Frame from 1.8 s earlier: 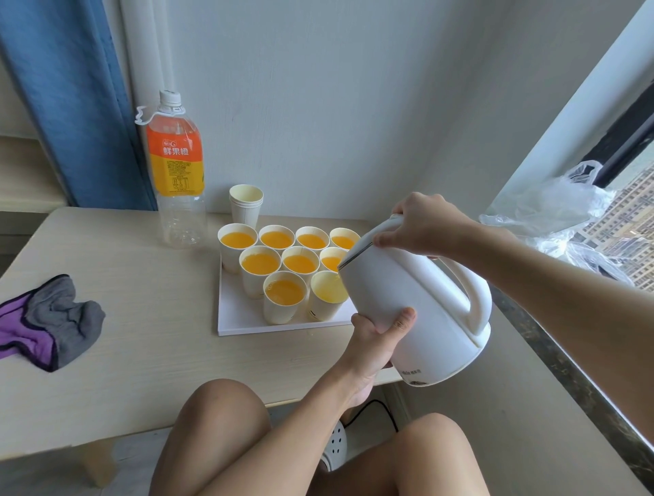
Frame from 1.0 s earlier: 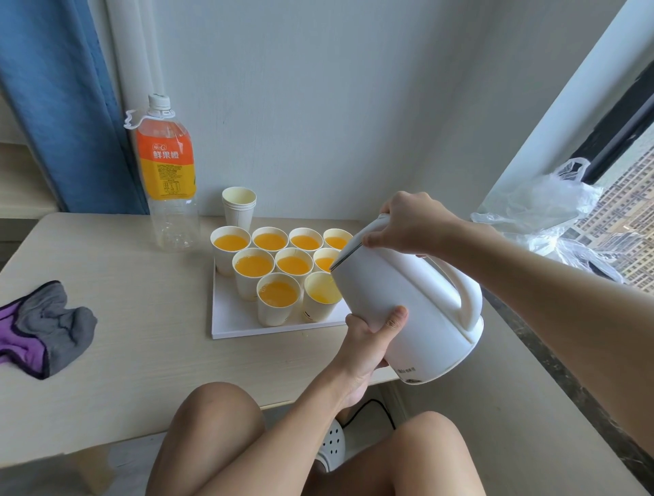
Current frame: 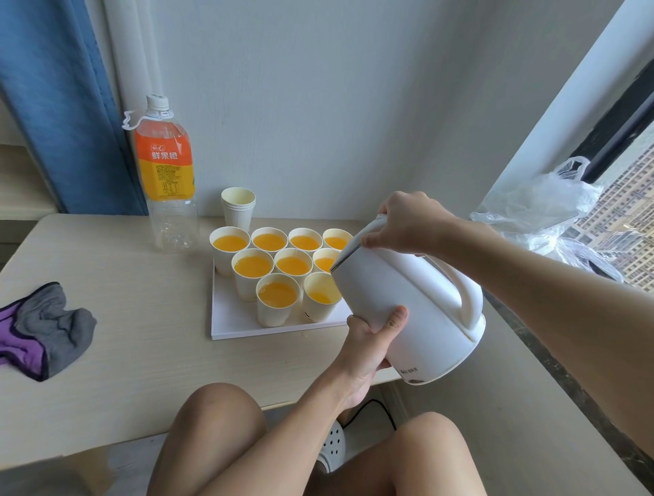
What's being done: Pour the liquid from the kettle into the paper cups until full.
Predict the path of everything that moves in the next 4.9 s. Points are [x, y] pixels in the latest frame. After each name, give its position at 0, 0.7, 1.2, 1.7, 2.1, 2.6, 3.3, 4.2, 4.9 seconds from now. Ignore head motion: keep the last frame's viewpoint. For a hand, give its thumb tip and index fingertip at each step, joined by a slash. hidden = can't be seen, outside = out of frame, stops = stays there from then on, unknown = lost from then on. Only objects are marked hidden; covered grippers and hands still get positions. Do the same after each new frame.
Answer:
left hand: [409, 313]/[388, 310] [415, 311]/[389, 310] [414, 309]/[391, 308] [413, 307]/[397, 307] [411, 303]/[393, 305] [409, 302]/[397, 303] [404, 303]/[401, 301] stops
right hand: [364, 240]/[386, 236] [362, 240]/[384, 233] [358, 240]/[380, 231] [357, 237]/[376, 224] [355, 235]/[374, 223] [350, 236]/[370, 226] stops

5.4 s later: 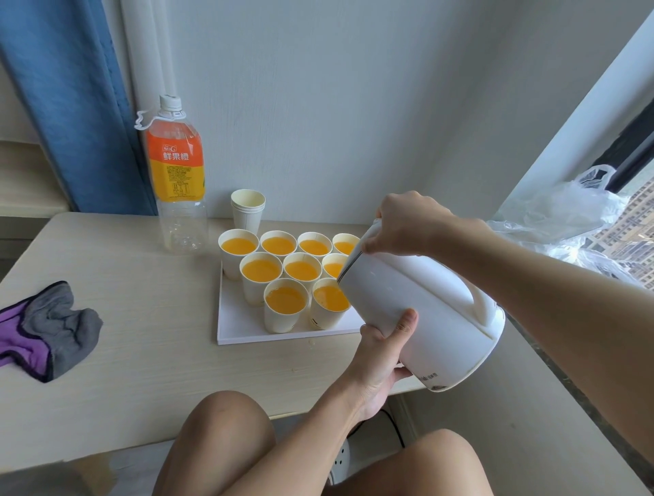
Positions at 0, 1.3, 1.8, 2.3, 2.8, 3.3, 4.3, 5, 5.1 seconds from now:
white electric kettle: [421, 305] [371, 255] [372, 253] [371, 253] [371, 251] [373, 250] [388, 237] [384, 224] [383, 223]
left hand: [421, 316]/[413, 312] [372, 266]/[363, 263] [370, 263]/[367, 264] [368, 260]/[367, 265] [366, 260]/[367, 264] [368, 258]/[372, 263] [389, 250]/[371, 248] [381, 229]/[376, 238] [380, 229]/[378, 237]
right hand: [362, 243]/[381, 233] [331, 190]/[346, 180] [326, 186]/[342, 180] [319, 190]/[333, 176] [317, 192]/[329, 175] [316, 194]/[329, 180] [387, 179]/[394, 170] [377, 168]/[380, 165] [377, 167]/[381, 168]

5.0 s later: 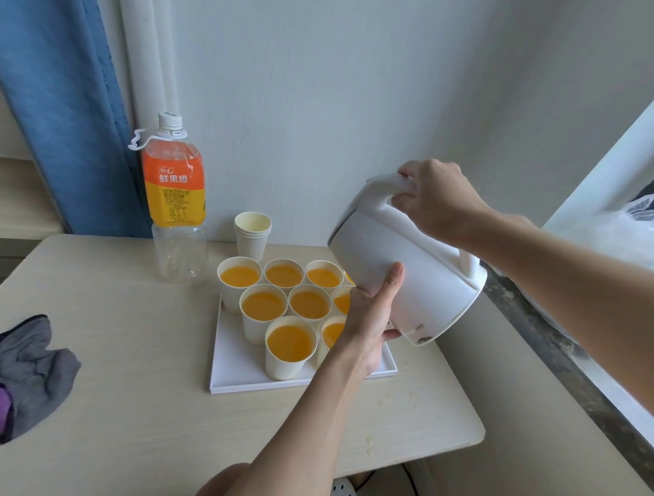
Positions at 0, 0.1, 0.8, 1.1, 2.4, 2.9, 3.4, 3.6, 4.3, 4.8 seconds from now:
white electric kettle: [407, 260] [406, 259] [402, 258] [403, 258] [430, 294] [434, 296] [436, 297] [438, 296] [447, 271] [436, 267]
left hand: [404, 267]/[396, 273] [403, 266]/[397, 272] [399, 265]/[394, 272] [400, 264]/[396, 274] [431, 299]/[425, 304] [432, 301]/[433, 308] [436, 301]/[435, 308] [437, 300]/[435, 308] [449, 284]/[421, 289] [439, 282]/[424, 289]
right hand: [400, 195]/[402, 191] [399, 194]/[404, 195] [383, 193]/[390, 196] [384, 192]/[392, 195] [413, 223]/[415, 226] [414, 226]/[414, 226] [418, 227]/[419, 227] [420, 227]/[421, 226] [447, 205]/[452, 206] [430, 206]/[429, 207]

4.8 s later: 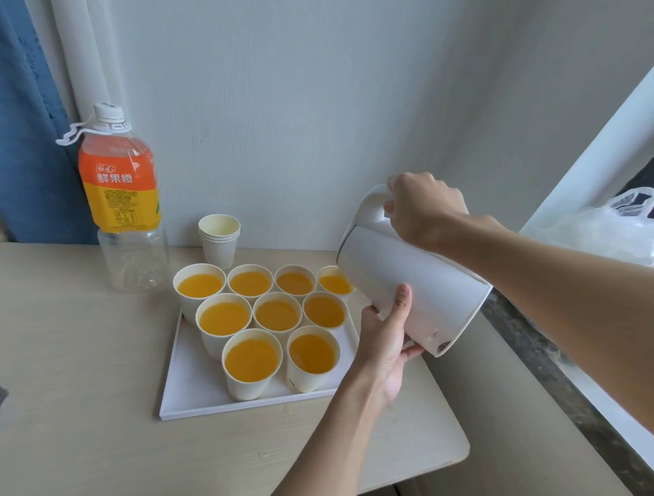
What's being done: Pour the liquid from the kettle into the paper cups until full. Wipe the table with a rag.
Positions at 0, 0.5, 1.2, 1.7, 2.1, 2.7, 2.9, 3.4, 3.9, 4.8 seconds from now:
white electric kettle: [411, 271] [405, 272] [400, 271] [400, 271] [399, 272] [413, 274] [432, 280] [369, 318] [227, 261] outside
left hand: [414, 288]/[401, 294] [408, 286]/[400, 290] [405, 285]/[399, 287] [407, 286]/[402, 287] [408, 288]/[402, 287] [416, 292]/[396, 292] [409, 311]/[402, 301] [366, 331]/[321, 295] [185, 190]/[184, 211] outside
right hand: [402, 205]/[402, 205] [392, 202]/[390, 204] [385, 200]/[382, 203] [386, 205]/[383, 207] [384, 205]/[382, 206] [411, 207]/[411, 195] [456, 216]/[457, 207] [443, 279]/[443, 268] [253, 192]/[280, 193] outside

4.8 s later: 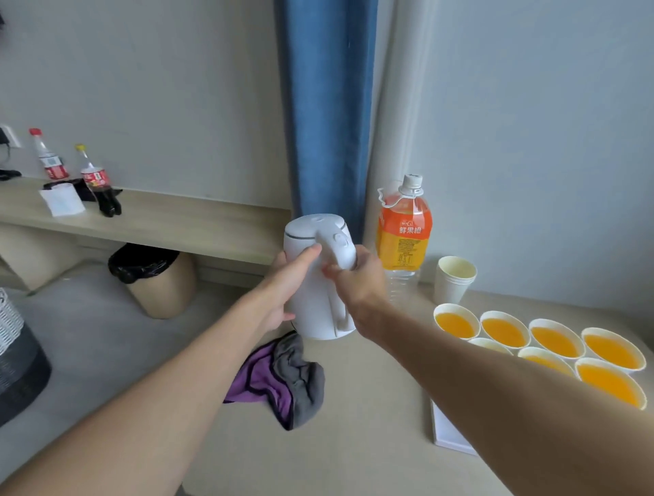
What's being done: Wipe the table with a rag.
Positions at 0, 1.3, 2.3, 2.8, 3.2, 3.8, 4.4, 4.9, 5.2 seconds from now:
white tray with paper cups of juice: [542, 380] [542, 380] [542, 380] [538, 400] [531, 397] [561, 393] [572, 382] [581, 371] [579, 361]
left hand: [317, 244]/[309, 251] [406, 244]/[379, 225] [445, 357]/[455, 370] [457, 390]/[459, 399] [467, 381]/[451, 387] [500, 383]/[486, 390] [502, 422]/[493, 400] [507, 408]/[504, 410] [507, 394]/[506, 396]
right hand: [324, 263]/[332, 259] [387, 288]/[411, 277] [636, 348]/[622, 336] outside outside outside outside outside outside

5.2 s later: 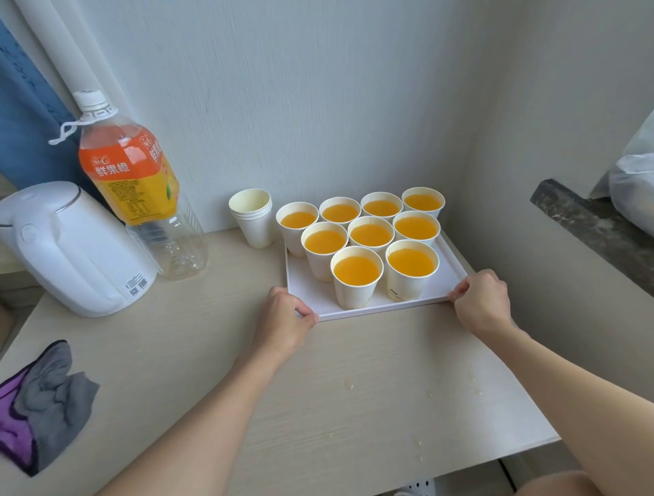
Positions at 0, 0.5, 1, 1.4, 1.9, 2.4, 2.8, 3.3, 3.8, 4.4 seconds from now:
white electric kettle: [76, 248] [76, 248] [76, 248] [76, 248] [76, 248] [76, 248] [76, 248] [76, 248] [76, 248] [98, 239]
white tray with paper cups of juice: [370, 259] [363, 245] [358, 235] stops
large plastic bottle with orange label: [136, 186] [136, 186] [136, 186] [136, 186] [136, 186] [136, 186] [136, 189] [175, 183] [162, 183] [162, 183]
left hand: [313, 316]/[313, 318] [311, 299]/[311, 302] [309, 289]/[310, 291] [309, 284]/[310, 286] [284, 285]/[286, 276] [147, 249]/[132, 235] [134, 232]/[107, 216] [168, 227]/[166, 207] [52, 203]/[65, 180] [38, 250]/[64, 247]
right hand: [456, 291]/[459, 296] [447, 273]/[449, 275] [441, 262]/[443, 264] [438, 259]/[439, 261] [431, 273]/[434, 257] [216, 275]/[229, 251] [147, 243]/[168, 212] [179, 236]/[191, 212] [142, 270]/[158, 248] [78, 263]/[89, 263]

